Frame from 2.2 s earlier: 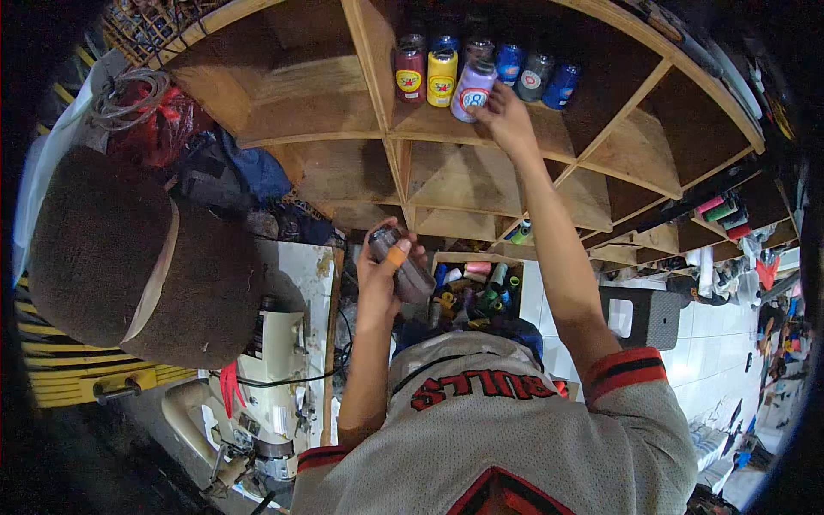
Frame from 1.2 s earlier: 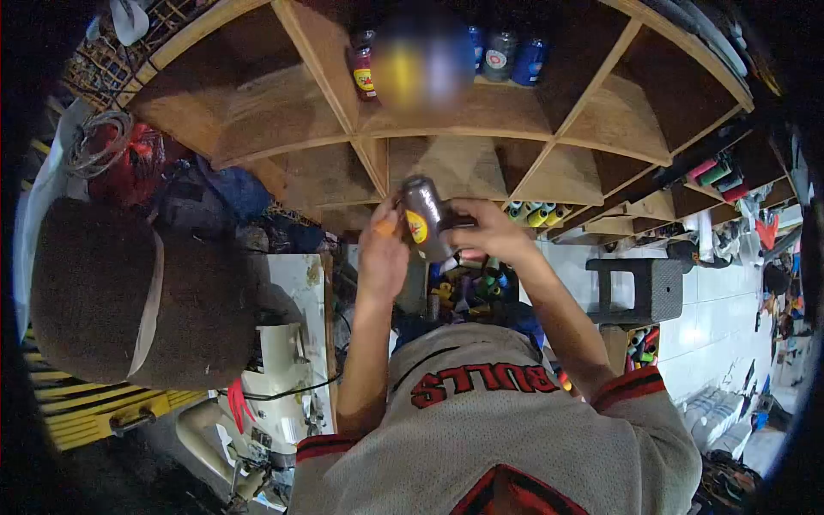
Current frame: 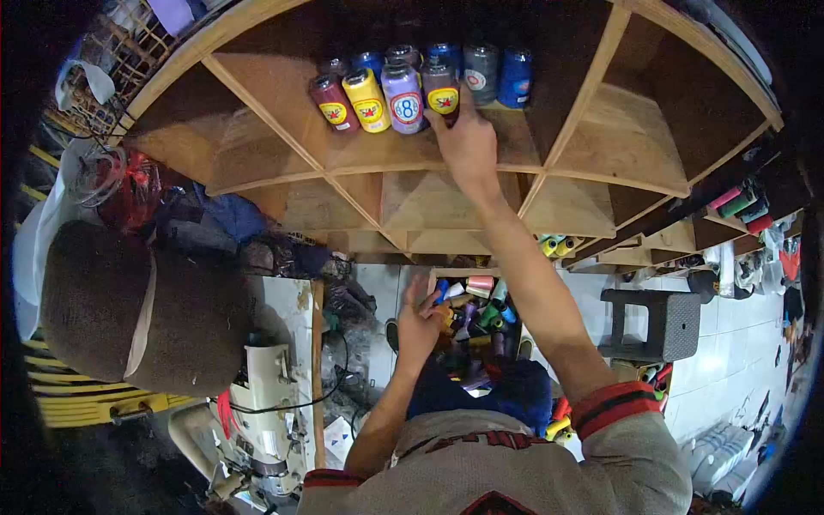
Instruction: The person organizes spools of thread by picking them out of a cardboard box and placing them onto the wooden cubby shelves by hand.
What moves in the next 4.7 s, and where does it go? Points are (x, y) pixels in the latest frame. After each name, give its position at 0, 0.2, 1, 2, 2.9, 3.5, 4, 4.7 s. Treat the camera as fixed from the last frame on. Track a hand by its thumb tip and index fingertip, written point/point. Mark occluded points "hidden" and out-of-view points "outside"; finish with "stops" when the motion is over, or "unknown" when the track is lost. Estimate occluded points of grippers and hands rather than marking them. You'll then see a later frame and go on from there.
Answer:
black thread spool with yellow label: hidden hidden hidden (449, 299) (443, 341) (404, 355) (399, 352) (426, 357)
lavender thread spool with 8 label: hidden hidden (463, 310) hidden (453, 337) (412, 350) (408, 347) (426, 341)
light gray thread spool with yellow label: hidden hidden (433, 319) (436, 316) (434, 303) (436, 310) (428, 343) (430, 317)
left hand: (437, 311)/(419, 273) (440, 313)/(419, 281) (439, 329)/(438, 326) (430, 312)/(430, 311) (445, 332)/(441, 319) (392, 344)/(404, 334) (387, 342)/(400, 331) (403, 329)/(412, 331)
right hand: (426, 112)/(468, 83) (433, 117)/(471, 86) (485, 321)/(483, 314) (455, 309)/(461, 299) (441, 354)/(455, 351) (434, 313)/(437, 310) (435, 362)/(435, 348) (461, 336)/(449, 317)

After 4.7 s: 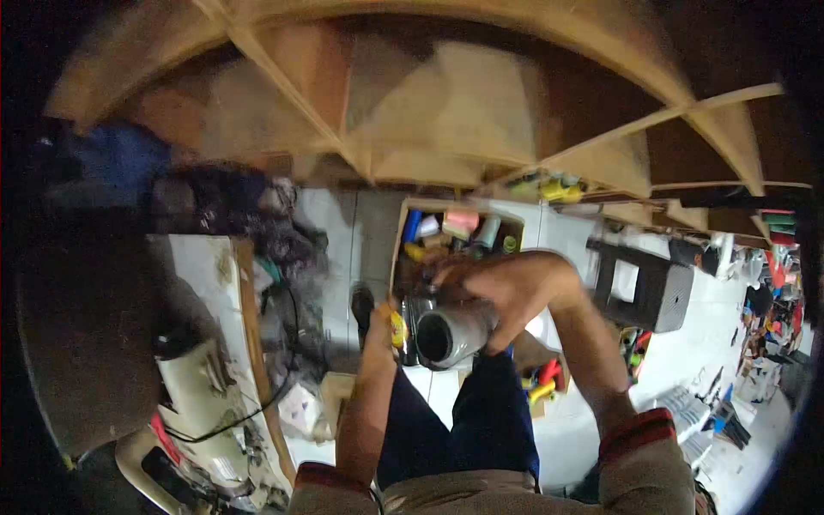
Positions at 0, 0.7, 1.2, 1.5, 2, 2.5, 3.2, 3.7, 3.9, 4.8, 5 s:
black thread spool with yellow label: (403, 330) (451, 460) (365, 457) (342, 469) (334, 464) (337, 455) (380, 438) (386, 465) (381, 461) (398, 437) (400, 443)
lavender thread spool with 8 label: (411, 327) (557, 402) (467, 409) (440, 427) (422, 429) (418, 422) (432, 440) (446, 459) (432, 455) (450, 430) (454, 444)
light gray thread spool with yellow label: (455, 332) hidden hidden hidden hidden outside stops
dark gray thread spool with gold print: hidden (475, 364) (401, 364) (379, 382) (367, 384) (367, 385) (434, 365) hidden hidden (686, 2) (687, 3)
left hand: (371, 292)/(382, 292) (428, 457)/(562, 333) (300, 443)/(430, 331) (285, 453)/(366, 340) (284, 452)/(358, 350) (282, 432)/(351, 352) (319, 410)/(377, 329) (307, 460)/(387, 338) (303, 456)/(369, 340) (335, 418)/(399, 328) (339, 434)/(382, 327)

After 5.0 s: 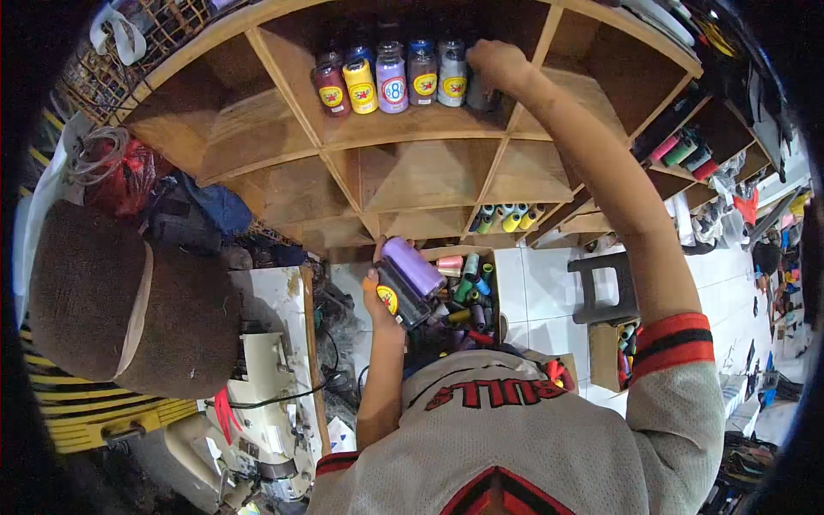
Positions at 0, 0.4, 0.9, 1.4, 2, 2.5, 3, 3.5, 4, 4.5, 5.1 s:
black thread spool with yellow label: (399, 296) (394, 295) (395, 283) (391, 290) (363, 291) (355, 306) (355, 241) (378, 161) (359, 103) (361, 110) hidden
lavender thread spool with 8 label: (413, 267) (406, 266) (408, 244) (410, 242) (351, 138) (328, 106) (330, 108) (330, 108) (330, 108) (330, 108) hidden
left hand: (373, 268)/(388, 245) (365, 268)/(386, 249) (371, 252)/(376, 219) (406, 265)/(387, 243) (375, 264)/(353, 248) (363, 283)/(345, 269) (328, 240)/(325, 205) (330, 225)/(316, 200) (350, 266)/(340, 247) (381, 268)/(373, 253) (434, 294)/(431, 291)
right hand: (484, 66)/(479, 62) (478, 63)/(475, 62) (424, 275)/(428, 237) (416, 254)/(403, 232) (350, 152)/(357, 119) (325, 123)/(343, 92) (378, 266)/(383, 237) (379, 188)/(387, 157) (360, 125)/(379, 99) (386, 150)/(401, 126) (460, 311)/(459, 308)

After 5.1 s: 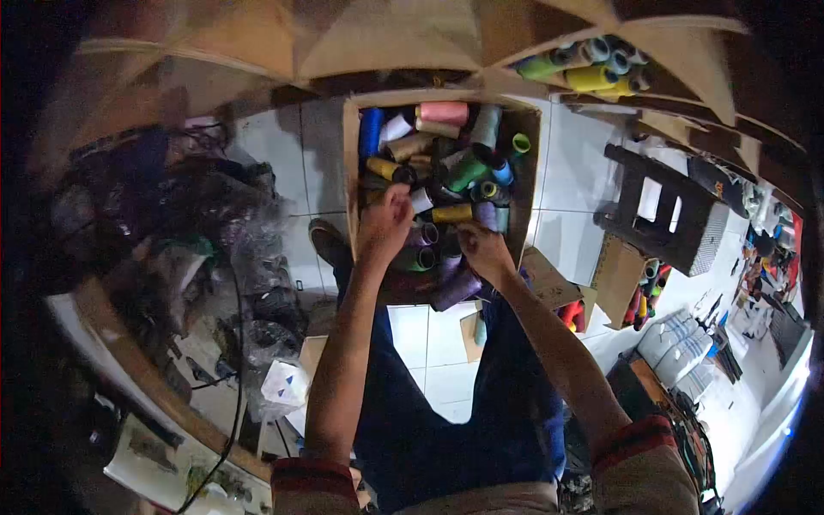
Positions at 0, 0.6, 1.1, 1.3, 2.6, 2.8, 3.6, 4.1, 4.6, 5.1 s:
white thread spool: (420, 200) (429, 192) (388, 235) (396, 232) (384, 219) (396, 203) (391, 221) (358, 238) (347, 297) outside
cream thread spool with yellow label: (438, 129) (433, 128) (430, 127) (429, 127) (378, 173) (366, 217) (360, 227) (324, 256) hidden hidden
left hand: (413, 204)/(406, 190) (432, 206)/(426, 175) (389, 225)/(388, 217) (394, 218)/(397, 213) (360, 204)/(375, 188) (354, 213)/(388, 194) (363, 227)/(374, 208) (314, 258)/(353, 214) unknown
right hand: (464, 236)/(462, 226) (415, 137)/(413, 120) (417, 143)/(416, 128) (428, 144)/(424, 130) (407, 197)/(416, 164) (382, 258)/(387, 224) (433, 200)/(434, 197) (434, 194)/(421, 166) outside unknown

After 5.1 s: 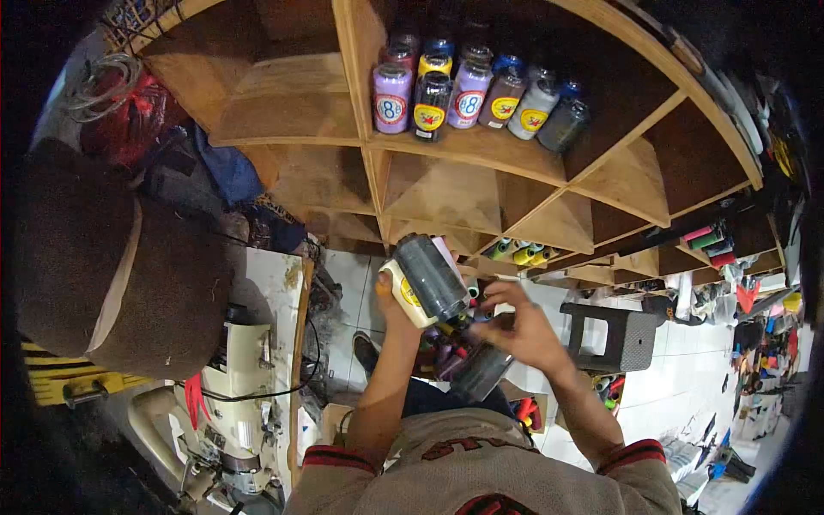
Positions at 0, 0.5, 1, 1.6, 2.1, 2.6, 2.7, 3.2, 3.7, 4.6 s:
white thread spool: (426, 293) (452, 263) hidden hidden hidden hidden hidden hidden hidden (461, 294)
cream thread spool with yellow label: (408, 295) (411, 299) (399, 311) (412, 310) (402, 315) (404, 318) (405, 318) (397, 320) (411, 306) (437, 314)
dark gray plastic-wrapped thread spool: (482, 370) (549, 143) (542, 145) (550, 146) (560, 154) (566, 154) (565, 155) (542, 143) (558, 142) (558, 142)
slate gray plastic-wrapped thread spool: (431, 277) (435, 276) (422, 288) (435, 289) (424, 292) (428, 295) (427, 295) (420, 295) (438, 278) (513, 195)
left hand: (379, 276)/(431, 239) (382, 278)/(430, 240) (370, 294)/(416, 255) (384, 293)/(426, 256) (373, 298)/(413, 259) (376, 302)/(418, 262) (377, 303)/(420, 264) (370, 307)/(411, 263) (380, 286)/(413, 257) (437, 292)/(433, 257)
right hand: (473, 331)/(489, 293) (550, 106)/(575, 105) (523, 103)/(555, 101) (551, 131)/(575, 119) (562, 134)/(583, 119) (572, 135)/(583, 120) (572, 142)/(585, 124) (547, 128)/(556, 101) (444, 331)/(462, 262) (517, 212)/(537, 155)

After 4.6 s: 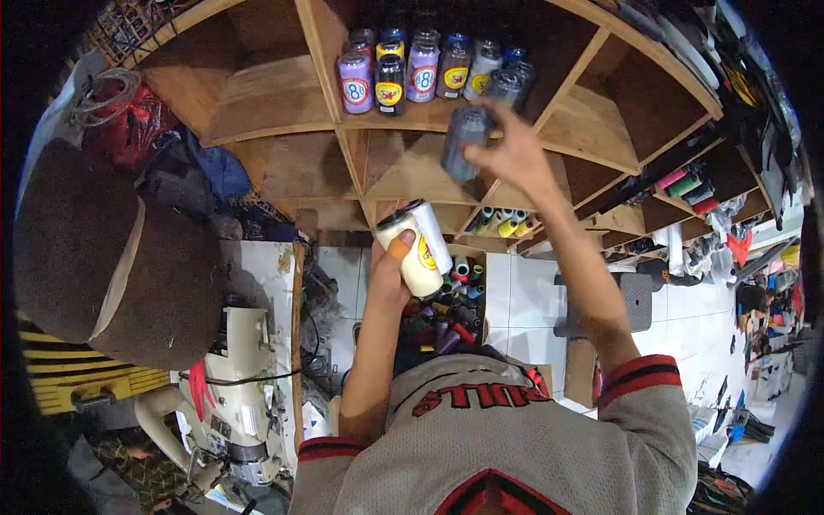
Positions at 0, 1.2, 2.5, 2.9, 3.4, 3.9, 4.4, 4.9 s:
white thread spool: (430, 236) (444, 214) (431, 91) hidden hidden hidden (521, 45) (521, 45)
cream thread spool with yellow label: (411, 256) (409, 251) (408, 258) (410, 240) (425, 225) (434, 205) (454, 129) (459, 118)
slate gray plastic-wrapped thread spool: (465, 143) (456, 104) (456, 104) (456, 104) (456, 104) (456, 104) (456, 104) hidden
left hand: (406, 231)/(403, 207) (399, 223)/(409, 210) (411, 238)/(410, 223) (378, 220)/(402, 209) (397, 231)/(400, 198) (429, 229)/(414, 205) (451, 232)/(441, 211) (437, 247)/(432, 232)
right hand: (467, 152)/(479, 105) (471, 201)/(475, 185) (423, 87)/(422, 58) (432, 182)/(433, 162) (450, 223)/(450, 216) (457, 187)/(455, 189) (452, 120)/(457, 107) (456, 105)/(458, 93)

